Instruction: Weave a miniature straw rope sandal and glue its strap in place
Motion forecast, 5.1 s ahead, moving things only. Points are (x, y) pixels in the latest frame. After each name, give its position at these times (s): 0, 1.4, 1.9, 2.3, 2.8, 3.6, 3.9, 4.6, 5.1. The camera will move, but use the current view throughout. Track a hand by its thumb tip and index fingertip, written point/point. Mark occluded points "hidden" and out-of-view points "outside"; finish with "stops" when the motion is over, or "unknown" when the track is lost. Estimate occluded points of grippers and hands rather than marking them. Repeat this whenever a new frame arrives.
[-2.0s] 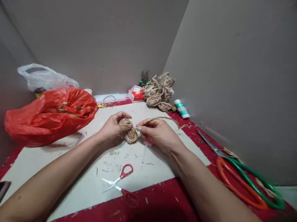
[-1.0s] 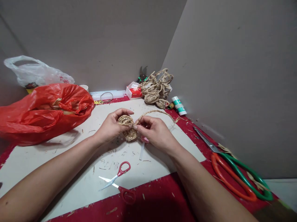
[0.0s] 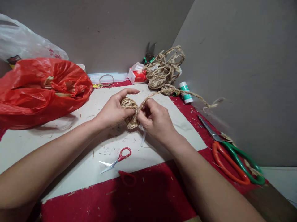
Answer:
miniature woven straw sandal: (130, 113) (129, 114) (128, 107) (130, 105) (133, 103) (134, 104) (134, 105) (131, 96) (130, 98)
braided straw rope strand: (174, 91) (176, 137) (133, 144) (129, 142) (129, 143) (129, 143) (128, 144) (117, 143) (125, 141)
left hand: (135, 113)/(140, 94) (135, 113)/(134, 105) (134, 111)/(133, 100) (139, 108)/(136, 98) (139, 110)/(138, 94) (140, 110)/(139, 91) (142, 109)/(139, 91) (135, 97)/(134, 78) (140, 101)/(135, 78)
right hand: (140, 112)/(144, 113) (135, 114)/(137, 112) (141, 109)/(140, 108) (142, 106)/(138, 104) (142, 104)/(140, 104) (144, 104)/(142, 104) (143, 103)/(140, 103) (134, 111)/(133, 92) (133, 113)/(135, 91)

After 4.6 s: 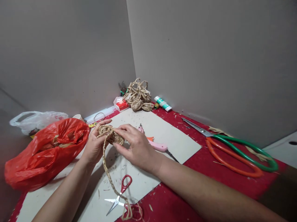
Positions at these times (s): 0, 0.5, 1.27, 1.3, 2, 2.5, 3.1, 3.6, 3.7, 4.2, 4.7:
miniature woven straw sandal: (110, 134) (111, 134) (114, 135) (114, 135) (116, 136) (114, 135) (120, 147) (121, 150) (121, 150) (122, 149) (126, 145)
braided straw rope strand: (108, 176) (117, 171) (103, 170) (103, 170) (107, 171) (107, 171) (138, 176) (142, 179) stops
left hand: (113, 134)/(110, 120) (117, 136)/(111, 120) (116, 132)/(113, 126) (116, 132)/(113, 126) (120, 133)/(120, 131) (118, 132)/(117, 130) (125, 144)/(119, 140) (122, 143)/(121, 141) (122, 143)/(122, 142) (123, 146)/(122, 138) (124, 143)/(125, 137)
right hand: (116, 144)/(110, 131) (119, 144)/(113, 128) (119, 132)/(118, 130) (118, 132)/(118, 131) (119, 133)/(121, 135) (120, 130)/(125, 125) (121, 137)/(119, 138) (123, 141)/(122, 142) (124, 141)/(123, 142) (124, 141)/(123, 142) (122, 143)/(127, 141)

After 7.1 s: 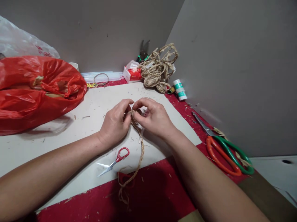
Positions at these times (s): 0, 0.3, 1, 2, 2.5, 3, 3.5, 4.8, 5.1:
miniature woven straw sandal: (134, 120) (134, 115) (133, 114) (130, 114) (134, 109) (134, 109) (134, 108) (128, 103) (125, 102)
braided straw rope strand: (141, 159) (141, 156) (140, 155) (143, 155) (142, 154) (150, 156) (149, 155) (139, 142) (140, 140)
left hand: (128, 115)/(135, 106) (128, 113)/(134, 104) (127, 112)/(133, 103) (127, 111)/(130, 102) (131, 103)/(128, 100) (132, 103)/(131, 100) (134, 101)/(132, 101) (126, 97)/(129, 98) (124, 96)/(124, 97)
right hand: (136, 113)/(134, 112) (137, 112)/(131, 108) (139, 109)/(140, 110) (139, 105)/(138, 101) (140, 99)/(138, 106) (143, 99)/(137, 102) (143, 98)/(138, 101) (149, 93)/(146, 101) (136, 113)/(132, 108)

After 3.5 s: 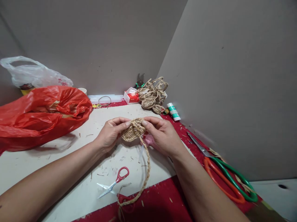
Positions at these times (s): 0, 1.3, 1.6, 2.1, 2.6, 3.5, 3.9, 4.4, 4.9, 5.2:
miniature woven straw sandal: (134, 130) (129, 125) (126, 124) (132, 129) (132, 142) (128, 140) (129, 142) stops
braided straw rope strand: (148, 175) (137, 163) (135, 160) (107, 152) (107, 135) (101, 147) (101, 142) (105, 147) (103, 153) (103, 156)
left hand: (133, 124)/(132, 123) (127, 120)/(129, 120) (126, 118)/(125, 120) (132, 123)/(133, 128) (130, 121)/(132, 138) (123, 140)/(120, 137) (126, 133)/(124, 135) (131, 134)/(128, 137) (130, 135)/(129, 139) (129, 135)/(126, 139)
right hand: (141, 122)/(137, 124) (145, 118)/(144, 124) (135, 134)/(132, 129) (135, 131)/(131, 130) (135, 134)/(135, 138) (138, 131)/(134, 128) (136, 135)/(131, 136) (138, 134)/(137, 138) (136, 138)/(137, 140) (134, 136)/(134, 138)

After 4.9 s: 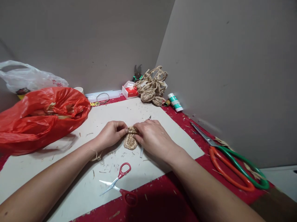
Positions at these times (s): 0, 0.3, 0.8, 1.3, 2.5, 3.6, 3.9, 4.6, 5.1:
miniature woven straw sandal: (131, 138) (130, 138) (132, 135) (132, 130) (126, 122) (129, 129) stops
braided straw rope strand: (101, 152) (101, 154) (107, 150) (111, 144) (107, 154) stops
left hand: (129, 131)/(128, 135) (128, 131)/(126, 135) (133, 131)/(126, 129) (132, 125)/(125, 124) (127, 117)/(119, 113) (128, 123)/(130, 119) (127, 124)/(131, 110) (128, 115)/(134, 120) (130, 116)/(135, 120)
right hand: (136, 134)/(137, 135) (133, 132)/(134, 133) (136, 128)/(134, 127) (137, 125)/(132, 119) (138, 120)/(134, 116) (139, 122)/(137, 126) (139, 123)/(137, 125) (138, 120)/(138, 121) (134, 125)/(132, 129)

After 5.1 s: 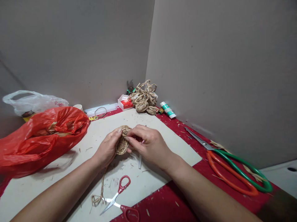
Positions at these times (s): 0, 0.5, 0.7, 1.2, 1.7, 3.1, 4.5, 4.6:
miniature woven straw sandal: (123, 141) (118, 136) (112, 132) (112, 133) (119, 138) (125, 146) (119, 137) (119, 136)
braided straw rope strand: (106, 168) (106, 168) (106, 168) (104, 171) (172, 141) (138, 145) (99, 164) (99, 163)
left hand: (124, 129)/(129, 133) (115, 124)/(124, 126) (110, 121)/(118, 123) (109, 122)/(117, 125) (118, 127)/(125, 127) (134, 145)/(133, 140) (126, 138)/(127, 134) (126, 136)/(126, 134)
right hand: (129, 137)/(127, 141) (128, 140)/(131, 149) (132, 164)/(127, 166) (132, 152)/(132, 158) (137, 127)/(138, 127) (135, 136)/(136, 134) (122, 142)/(126, 134) (123, 142)/(124, 134)

